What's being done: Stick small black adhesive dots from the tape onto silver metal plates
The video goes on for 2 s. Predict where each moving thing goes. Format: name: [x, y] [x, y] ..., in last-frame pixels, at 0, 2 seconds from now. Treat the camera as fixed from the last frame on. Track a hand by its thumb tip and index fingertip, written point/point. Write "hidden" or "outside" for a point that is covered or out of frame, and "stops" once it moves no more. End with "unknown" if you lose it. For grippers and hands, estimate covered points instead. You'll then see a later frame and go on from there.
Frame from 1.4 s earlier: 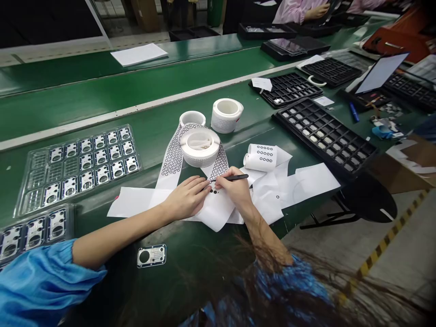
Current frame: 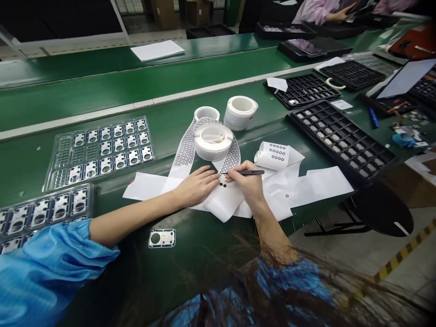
silver metal plate: [162, 238] [162, 247]
black tweezers: [245, 173] [194, 248]
left hand: [214, 185]/[219, 182] [153, 280]/[169, 259]
right hand: [227, 169]/[235, 172] [178, 247]/[182, 251]

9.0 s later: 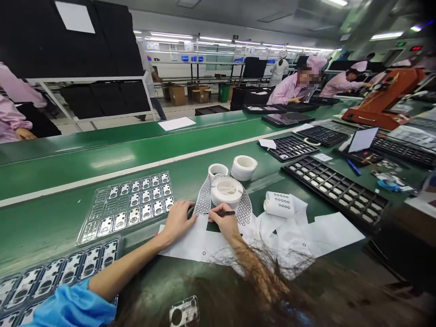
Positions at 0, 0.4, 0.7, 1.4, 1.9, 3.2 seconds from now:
black tweezers: [222, 213] [217, 211] [216, 212] [216, 213] [217, 212] [233, 306]
left hand: [195, 214]/[193, 208] [194, 232]/[199, 226] [196, 232]/[201, 226] [197, 233]/[201, 225] [197, 234]/[201, 225] outside
right hand: [210, 210]/[213, 213] [206, 210]/[210, 212] [205, 211]/[209, 213] [205, 212]/[209, 215] [205, 212]/[210, 214] [216, 304]/[224, 308]

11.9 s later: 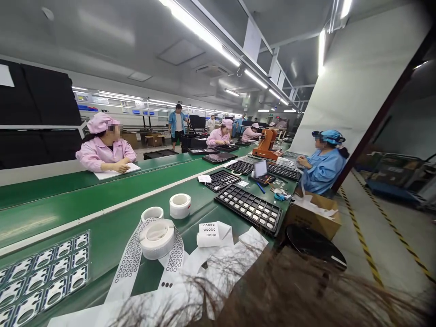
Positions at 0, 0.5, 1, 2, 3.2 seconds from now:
black tweezers: hidden hidden [253, 266] [234, 237] [234, 237]

